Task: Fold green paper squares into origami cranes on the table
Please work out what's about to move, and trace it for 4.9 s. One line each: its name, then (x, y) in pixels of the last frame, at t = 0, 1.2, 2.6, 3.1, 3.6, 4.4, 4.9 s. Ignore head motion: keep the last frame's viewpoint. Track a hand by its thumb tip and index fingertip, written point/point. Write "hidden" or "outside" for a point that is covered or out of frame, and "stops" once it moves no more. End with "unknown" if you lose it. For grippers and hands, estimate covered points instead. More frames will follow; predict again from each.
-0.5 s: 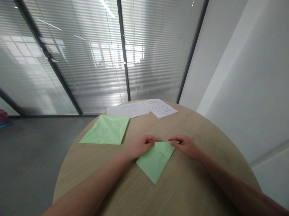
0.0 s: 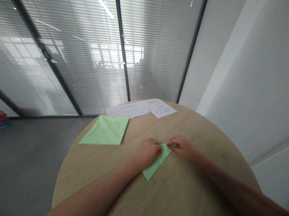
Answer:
green origami paper: (157, 161) (158, 157) (155, 157) (154, 159) (158, 149) (159, 147) (155, 150)
left hand: (161, 151)/(160, 154) (158, 151)/(151, 148) (156, 150)/(153, 146) (152, 145)/(154, 145) (151, 136)/(155, 136) (157, 138)/(153, 141) (154, 134)/(153, 141)
right hand: (168, 146)/(166, 147) (174, 146)/(177, 150) (169, 148)/(170, 147) (169, 143)/(171, 145) (183, 138)/(175, 131) (168, 143)/(165, 137) (173, 145)/(165, 145)

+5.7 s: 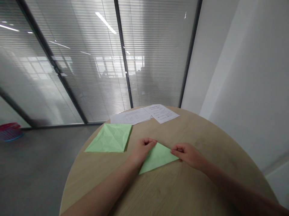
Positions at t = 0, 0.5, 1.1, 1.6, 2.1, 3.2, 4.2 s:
green origami paper: (158, 157) (152, 149) (157, 158) (157, 151) (160, 167) (167, 165) (165, 150)
left hand: (157, 141)/(155, 145) (149, 135)/(148, 139) (158, 142)/(156, 146) (154, 138)/(153, 142) (161, 152)/(159, 155) (157, 150)/(156, 153) (162, 146)/(158, 145)
right hand: (170, 152)/(173, 157) (176, 148)/(179, 152) (170, 158)/(175, 162) (175, 145)/(178, 151) (171, 150)/(174, 154) (175, 146)/(177, 150) (169, 150)/(165, 146)

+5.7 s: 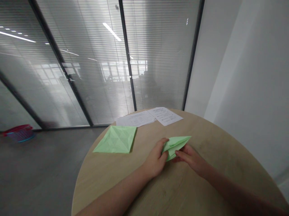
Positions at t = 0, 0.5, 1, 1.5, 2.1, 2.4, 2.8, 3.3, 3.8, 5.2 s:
green origami paper: (174, 146) (179, 146) (170, 152) (173, 151) (169, 152) (168, 147) (167, 151) (167, 153) (171, 165) (167, 166)
left hand: (166, 152)/(169, 140) (171, 155)/(172, 140) (161, 149)/(167, 138) (166, 154)/(168, 145) (168, 150)/(167, 149) (166, 145)/(164, 145) (160, 139)/(158, 143) (158, 140)/(155, 143) (169, 153)/(166, 155) (165, 148)/(164, 152)
right hand: (174, 151)/(170, 145) (172, 148)/(168, 139) (174, 149)/(169, 138) (180, 149)/(173, 143) (178, 148)/(172, 137) (172, 155)/(168, 147) (171, 162)/(167, 152) (170, 160)/(169, 157) (171, 154)/(175, 160) (172, 153)/(176, 161)

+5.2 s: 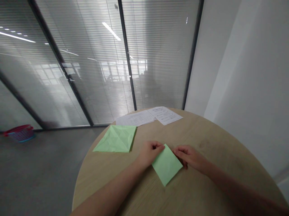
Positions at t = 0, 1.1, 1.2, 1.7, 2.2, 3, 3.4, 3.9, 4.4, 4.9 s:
green origami paper: (167, 164) (177, 167) (178, 164) (181, 151) (175, 160) (169, 159) (169, 156) (168, 155) (169, 154) (167, 157)
left hand: (165, 146)/(164, 151) (168, 154)/(166, 160) (167, 154)/(165, 159) (161, 147)/(159, 151) (169, 152)/(164, 158) (167, 150)/(164, 155) (166, 147)/(164, 152) (166, 143)/(164, 150) (167, 148)/(164, 151) (164, 145)/(163, 151)
right hand: (171, 152)/(176, 160) (173, 149)/(175, 153) (174, 148)/(176, 152) (182, 139)/(182, 144) (174, 147)/(172, 143) (175, 149)/(173, 144) (176, 149)/(170, 140) (173, 151)/(169, 150) (172, 151)/(173, 142) (172, 154)/(169, 145)

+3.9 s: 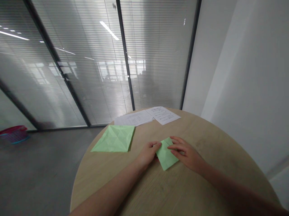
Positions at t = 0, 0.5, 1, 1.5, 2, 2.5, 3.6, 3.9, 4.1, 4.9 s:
green origami paper: (167, 154) (168, 154) (166, 156) (166, 153) (162, 146) (165, 150) (165, 155) (167, 161) (169, 150) (168, 151)
left hand: (164, 143)/(162, 150) (165, 148)/(163, 150) (163, 144)/(161, 151) (163, 146)/(161, 149) (159, 141)/(157, 143) (162, 144)/(159, 141) (164, 149)/(162, 141) (167, 153)/(166, 142) (163, 146)/(160, 137) (165, 148)/(161, 148)
right hand: (172, 150)/(167, 149) (171, 150)/(171, 141) (170, 154)/(167, 144) (172, 151)/(168, 143) (174, 148)/(172, 140) (174, 145)/(171, 138) (170, 152)/(167, 147) (169, 155)/(170, 154) (172, 148)/(171, 146) (169, 153)/(166, 148)

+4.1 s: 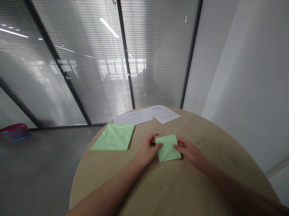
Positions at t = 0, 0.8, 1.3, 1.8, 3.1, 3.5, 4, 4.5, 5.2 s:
green origami paper: (168, 148) (167, 150) (169, 152) (170, 153) (169, 154) (170, 157) (170, 158) (164, 144) (163, 143)
left hand: (162, 144)/(160, 136) (164, 146)/(160, 146) (160, 140)/(160, 142) (162, 148)/(165, 144) (166, 149)/(164, 140) (168, 150)/(164, 151) (169, 152)/(169, 154) (162, 140)/(161, 143) (162, 139)/(162, 141)
right hand: (171, 146)/(170, 145) (168, 151)/(165, 146) (171, 147)/(169, 146) (171, 146)/(170, 145) (170, 151)/(169, 146) (170, 150)/(170, 145) (169, 150)/(171, 151) (168, 149)/(168, 153) (168, 150)/(167, 147)

